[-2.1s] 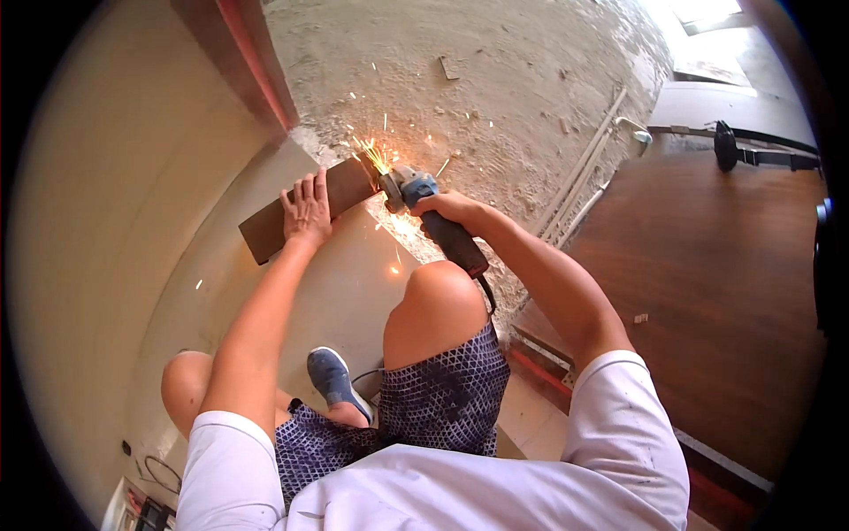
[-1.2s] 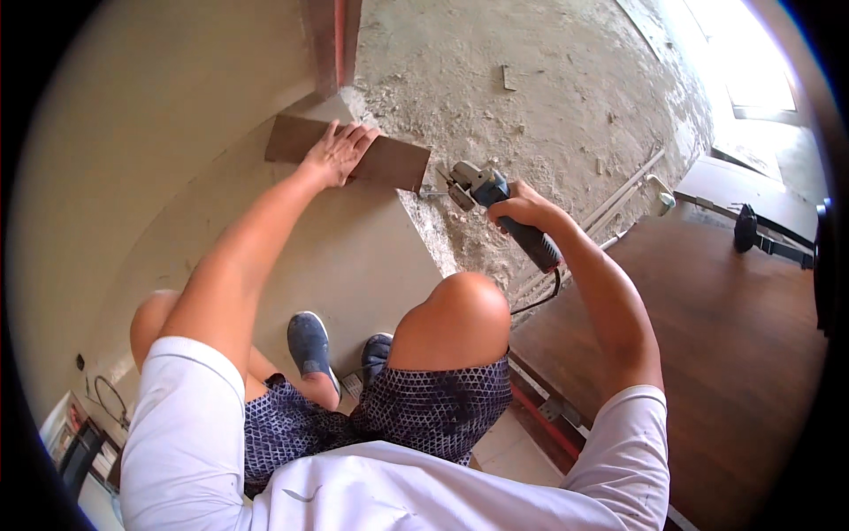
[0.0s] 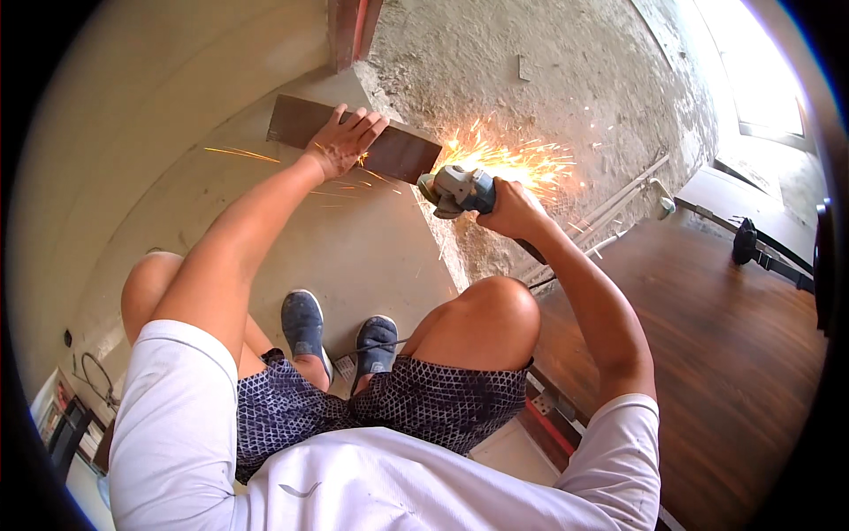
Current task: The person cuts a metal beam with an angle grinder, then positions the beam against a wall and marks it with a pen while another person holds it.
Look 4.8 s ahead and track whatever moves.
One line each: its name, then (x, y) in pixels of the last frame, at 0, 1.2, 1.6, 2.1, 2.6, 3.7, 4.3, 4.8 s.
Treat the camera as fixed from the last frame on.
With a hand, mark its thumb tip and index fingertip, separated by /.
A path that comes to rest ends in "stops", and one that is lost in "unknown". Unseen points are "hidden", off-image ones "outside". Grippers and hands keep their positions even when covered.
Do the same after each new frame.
brown rectangular metal beam: (354, 138) (355, 143) (354, 141) (351, 143) (361, 135) (185, 237) (84, 364) hidden
corded angle grinder: (487, 204) (482, 205) (483, 203) (479, 205) (529, 229) (366, 155) (290, 168) (290, 168)
left hand: (358, 147)/(384, 117) (357, 152)/(383, 120) (356, 157)/(381, 123) (351, 159)/(377, 123) (360, 150)/(391, 115) (180, 264)/(163, 234) (79, 384)/(75, 346) unknown
right hand: (483, 216)/(494, 196) (480, 217)/(489, 200) (481, 218)/(490, 200) (476, 219)/(486, 200) (527, 210)/(525, 222) (337, 172)/(368, 157) (316, 209)/(326, 191) unknown

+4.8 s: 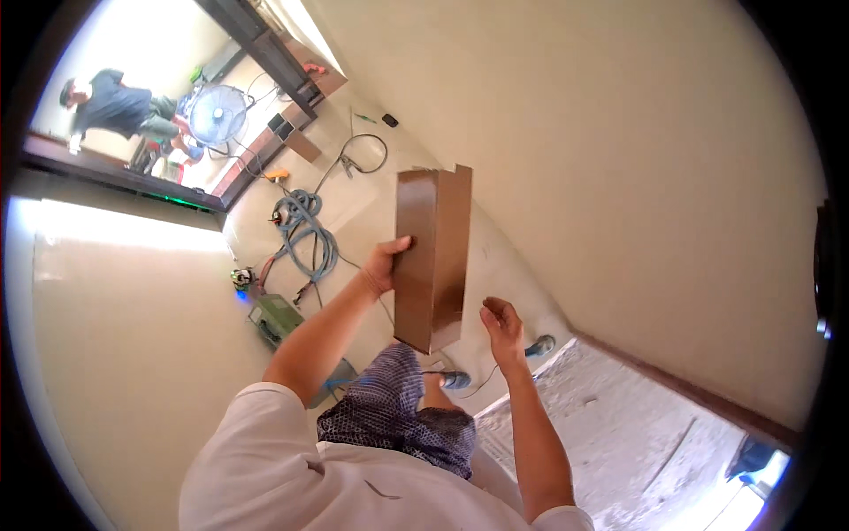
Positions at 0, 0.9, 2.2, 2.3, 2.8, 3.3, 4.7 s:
brown rectangular metal beam: (432, 258) (470, 176) (331, 74) (334, 74) (331, 79) (329, 79) (326, 72)
left hand: (409, 239)/(431, 240) (304, 238)/(308, 230) (269, 197)/(275, 203) (272, 195)/(278, 202) (303, 113)/(310, 119) (311, 84)/(326, 84) (313, 82)/(320, 81)
right hand: (485, 312)/(493, 301) (464, 195)/(490, 144) (331, 83)/(341, 59) (332, 82)/(342, 63) (329, 87)/(330, 74) (329, 80)/(325, 72) (326, 76)/(315, 66)

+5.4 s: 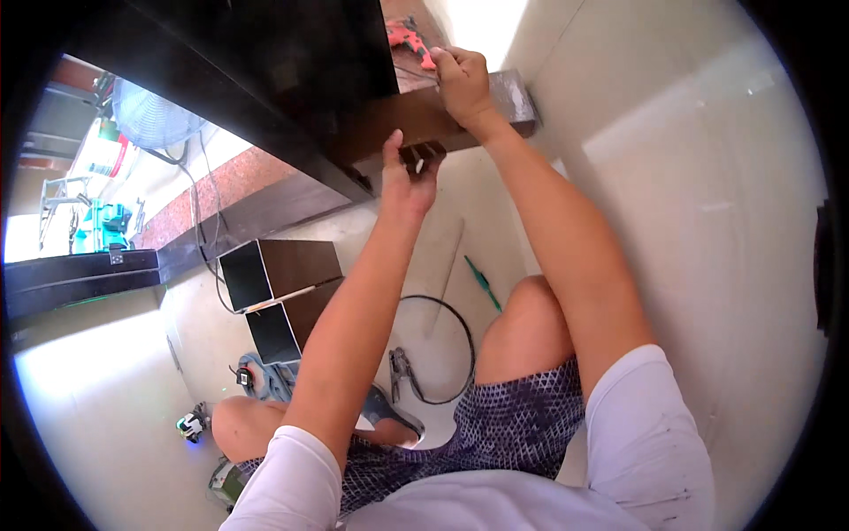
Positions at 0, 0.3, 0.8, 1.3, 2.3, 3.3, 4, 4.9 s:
left hand: (395, 134)/(407, 136) (405, 132)/(415, 135) (391, 138)/(399, 140) (405, 136)/(408, 140) (418, 124)/(428, 122) (408, 124)/(413, 125) stops
right hand: (434, 47)/(438, 71) (436, 48)/(437, 73) (424, 37)/(427, 59) (435, 46)/(430, 69) (474, 110)/(464, 122) (460, 112)/(450, 122) (486, 118)/(469, 121) (474, 93)/(461, 99)

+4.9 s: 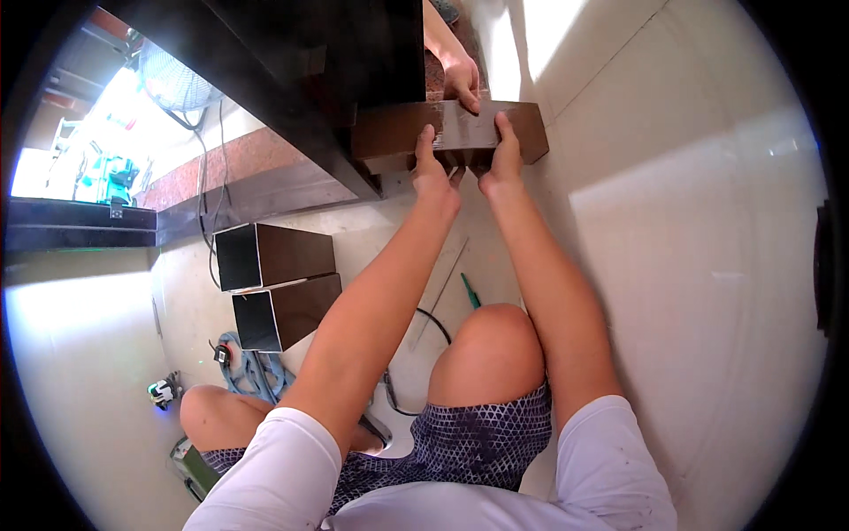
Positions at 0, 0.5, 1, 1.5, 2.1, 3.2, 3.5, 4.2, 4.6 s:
green pen cap: (483, 319) (483, 319) (483, 319) (483, 319) (483, 319) (483, 319) (483, 319) (469, 285) (461, 266)
left hand: (428, 127)/(432, 134) (433, 131)/(445, 127) (432, 142)/(449, 131) (432, 130)/(454, 120) (432, 130)/(446, 128) (392, 170)/(402, 140) (395, 171)/(406, 144) (445, 305)/(437, 294) (471, 265)/(472, 271)
right hand: (502, 113)/(487, 116) (433, 60)/(429, 88) (374, 73)/(372, 89) (384, 74)/(383, 93) (458, 149)/(468, 180) (485, 147)/(481, 150) (484, 164)/(481, 161) (476, 305)/(490, 302) (473, 287)/(480, 283)

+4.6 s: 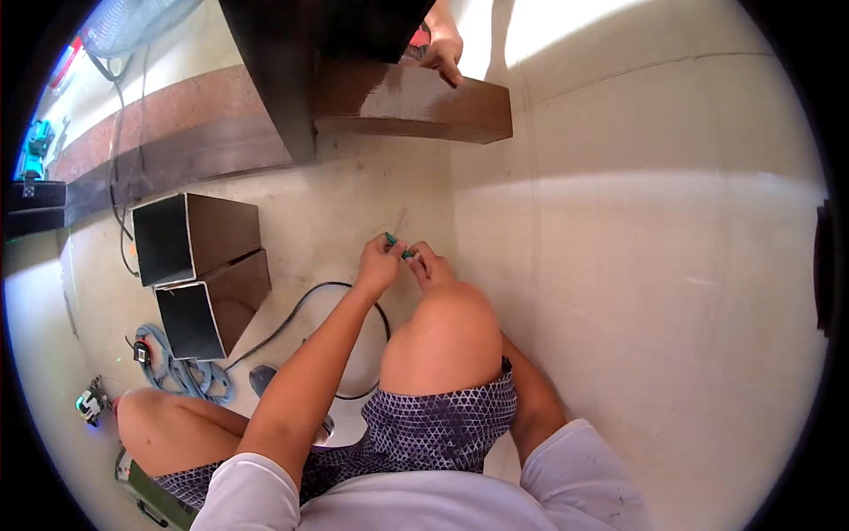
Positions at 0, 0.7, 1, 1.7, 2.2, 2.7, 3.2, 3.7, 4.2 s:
green and yellow marking pen: (409, 254) (447, 246) (447, 217) (521, 186) (505, 121) (502, 122) (494, 111) (487, 122) (491, 146)
left hand: (406, 241)/(406, 247) (366, 231)/(367, 236) (377, 253)/(375, 256) (371, 245)/(379, 239) (384, 250)/(393, 247) (386, 252)/(395, 249) (389, 252)/(396, 249) stops
right hand: (409, 264)/(415, 259) (449, 222)/(436, 229) (460, 201)/(438, 210) (494, 179)/(498, 178) (492, 129)/(495, 123) (486, 133)/(491, 130) (473, 123)/(482, 122) (465, 132)/(476, 131) (471, 162)/(477, 161)

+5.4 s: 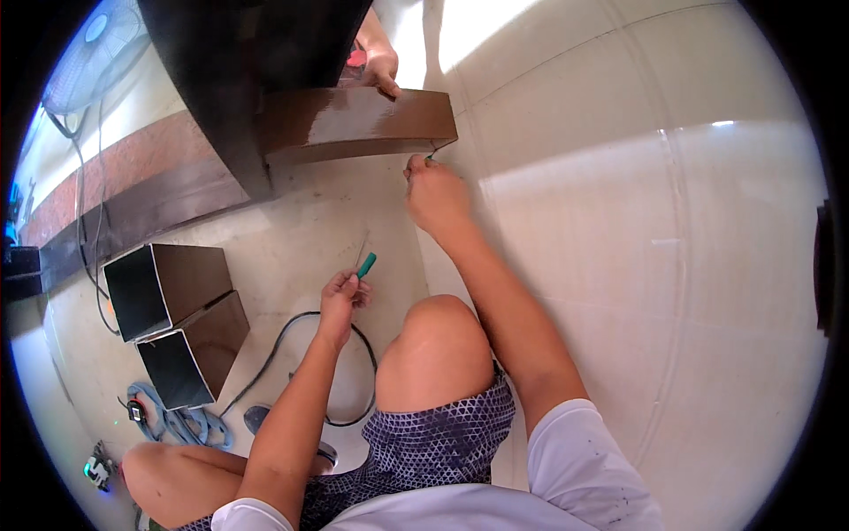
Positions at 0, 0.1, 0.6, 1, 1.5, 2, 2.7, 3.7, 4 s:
green and yellow marking pen: (427, 159) (417, 158) (416, 155) (421, 152) hidden hidden (442, 190) (372, 228) (331, 284)
green pen cap: (366, 267) (361, 267) (362, 267) (365, 270) (370, 266) (371, 260) (373, 235) (365, 249) (324, 298)
left hand: (352, 275)/(360, 271) (350, 275)/(359, 271) (350, 275)/(358, 272) (353, 277)/(360, 274) (356, 274)/(363, 272) (354, 270)/(362, 267) (361, 245)/(368, 232) (353, 258)/(363, 269) (307, 288)/(279, 275)
right hand: (412, 177)/(414, 173) (407, 173)/(408, 169) (397, 165)/(400, 166) (398, 165)/(402, 163) (416, 156)/(419, 153) (418, 167)/(424, 161) (445, 155)/(429, 195) (369, 200)/(386, 199) (385, 109)/(375, 137)

